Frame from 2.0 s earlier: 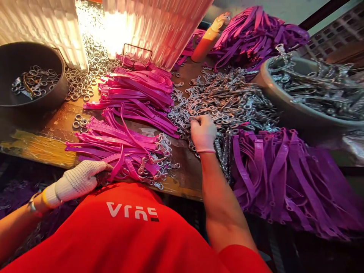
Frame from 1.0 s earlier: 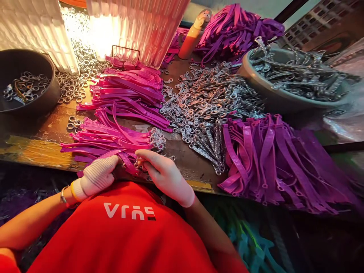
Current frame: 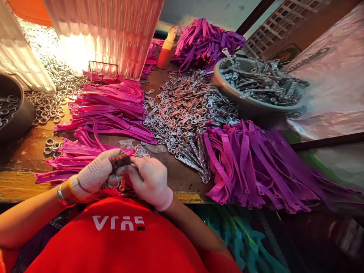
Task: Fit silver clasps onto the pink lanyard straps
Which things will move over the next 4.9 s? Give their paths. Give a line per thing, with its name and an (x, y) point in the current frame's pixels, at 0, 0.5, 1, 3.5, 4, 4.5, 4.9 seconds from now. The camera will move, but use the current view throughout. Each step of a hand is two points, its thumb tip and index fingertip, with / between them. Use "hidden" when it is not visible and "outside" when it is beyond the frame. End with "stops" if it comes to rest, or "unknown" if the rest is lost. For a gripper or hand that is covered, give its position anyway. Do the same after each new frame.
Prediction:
silver clasp: (130, 164) (147, 148) (128, 146) hidden hidden hidden hidden
pink lanyard strap: hidden (130, 126) (105, 130) hidden hidden hidden hidden
silver clasp: hidden hidden hidden (160, 147) (114, 184) (119, 176) (150, 156)
handful of silver rings: (113, 180) hidden hidden hidden (104, 196) (111, 184) (133, 166)
left hand: (129, 158)/(124, 167) (122, 127)/(126, 126) (122, 141)/(119, 146) (94, 202)/(99, 201) (110, 195)/(113, 194) (118, 181)/(113, 183) (149, 150)/(143, 157)
right hand: (129, 165)/(127, 167) (150, 150)/(146, 145) (133, 150)/(128, 143) (164, 149)/(164, 149) (118, 190)/(107, 177) (122, 176)/(123, 179) (149, 159)/(143, 160)

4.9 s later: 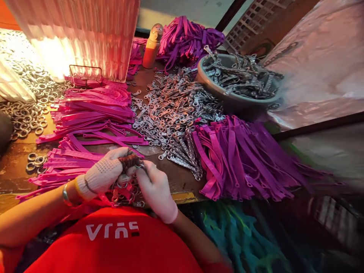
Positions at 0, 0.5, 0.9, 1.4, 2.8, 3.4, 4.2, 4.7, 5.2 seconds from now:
silver clasp: (140, 165) (157, 153) (139, 154) (114, 163) (126, 174) (119, 170) (115, 179) (117, 177) (127, 173)
pink lanyard strap: hidden (120, 140) (106, 146) (97, 150) (91, 167) (91, 170) (87, 172) (90, 168) (96, 166)
handful of silver rings: (123, 179) (113, 182) (105, 184) (95, 186) hidden hidden hidden hidden hidden
left hand: (137, 160)/(133, 167) (143, 153)/(144, 155) (125, 148)/(131, 148) (110, 164)/(103, 177) (61, 174)/(79, 161) (111, 173)/(113, 177) (101, 182)/(105, 185) (81, 170)/(89, 174) (73, 164)/(83, 159)
right hand: (139, 167)/(134, 169) (160, 157)/(153, 152) (143, 157)/(136, 150) (119, 170)/(117, 164) (116, 183)/(123, 181) (118, 175)/(117, 166) (112, 180)/(120, 177) (109, 188)/(116, 188) (121, 183)/(119, 169)

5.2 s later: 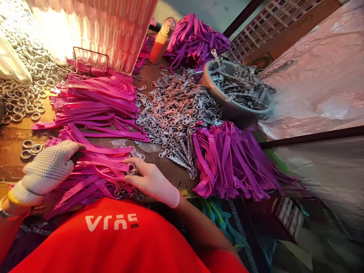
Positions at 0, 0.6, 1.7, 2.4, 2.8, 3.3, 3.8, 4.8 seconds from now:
silver clasp: hidden hidden (155, 138) (145, 132) (114, 162) (124, 165) (121, 161) (115, 166)
handful of silver rings: hidden hidden hidden (107, 167) (109, 177) (109, 185) (97, 174) (96, 188)
left hand: (75, 155)/(85, 151) (108, 170)/(117, 171) (123, 169)/(125, 170) (116, 156)/(124, 152) (124, 165)/(124, 164) (126, 169)/(126, 171) (105, 158)/(109, 161) (115, 164)/(108, 172)
right hand: (126, 178)/(123, 164) (125, 169)/(127, 165) (157, 139)/(153, 138) (149, 133)/(142, 128) (122, 170)/(112, 167) (127, 166)/(121, 159) (124, 160)/(120, 157) (114, 170)/(116, 173)

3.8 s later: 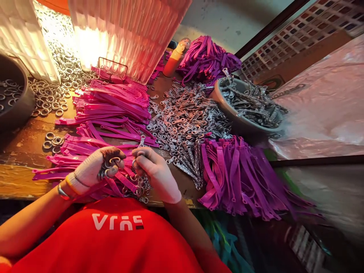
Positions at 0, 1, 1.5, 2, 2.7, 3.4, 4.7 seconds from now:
silver clasp: (135, 157) (129, 162) (130, 145) (137, 154) (166, 146) (132, 151) hidden
pink lanyard strap: hidden (123, 134) (126, 137) (127, 140) (136, 138) (119, 138) hidden
handful of silver rings: (111, 167) (111, 178) hidden hidden hidden hidden (107, 158)
left hand: (121, 153)/(123, 156) (130, 159)/(122, 166) unknown
right hand: (138, 156)/(134, 154) (127, 164)/(128, 168) (128, 144)/(132, 147) (136, 156)/(136, 156) (169, 149)/(165, 142) (138, 156)/(134, 151) (162, 136)/(163, 136)

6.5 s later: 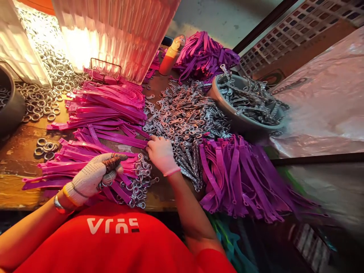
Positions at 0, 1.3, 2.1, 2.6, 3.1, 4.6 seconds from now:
silver clasp: (148, 148) (113, 167) (119, 174) (120, 179) (140, 166) hidden
pink lanyard strap: (122, 138) (93, 195) (107, 192) (112, 195) (105, 155) hidden
handful of silver rings: (108, 177) (83, 183) hidden hidden hidden hidden
left hand: (122, 159)/(127, 160) (101, 158)/(97, 173) unknown
right hand: (147, 147)/(148, 147) (116, 169)/(108, 161) (124, 175)/(118, 166) (118, 185)/(122, 182) (143, 168)/(144, 163) (120, 178)/(115, 178)

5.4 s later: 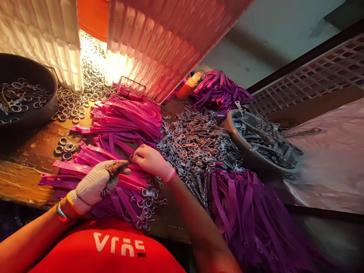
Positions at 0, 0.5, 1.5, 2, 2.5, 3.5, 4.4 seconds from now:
silver clasp: (132, 157) (124, 205) (138, 179) (134, 187) (152, 185) hidden hidden
pink lanyard strap: (122, 146) (117, 180) (138, 213) (137, 221) (121, 183) hidden hidden
handful of silver rings: (111, 184) hidden hidden hidden hidden hidden (121, 186)
right hand: (133, 157)/(134, 161) (123, 208)/(123, 213) (143, 181)/(139, 171) (132, 193)/(134, 190) (154, 182)/(155, 182) (138, 184)/(127, 175) (132, 183)/(134, 195)

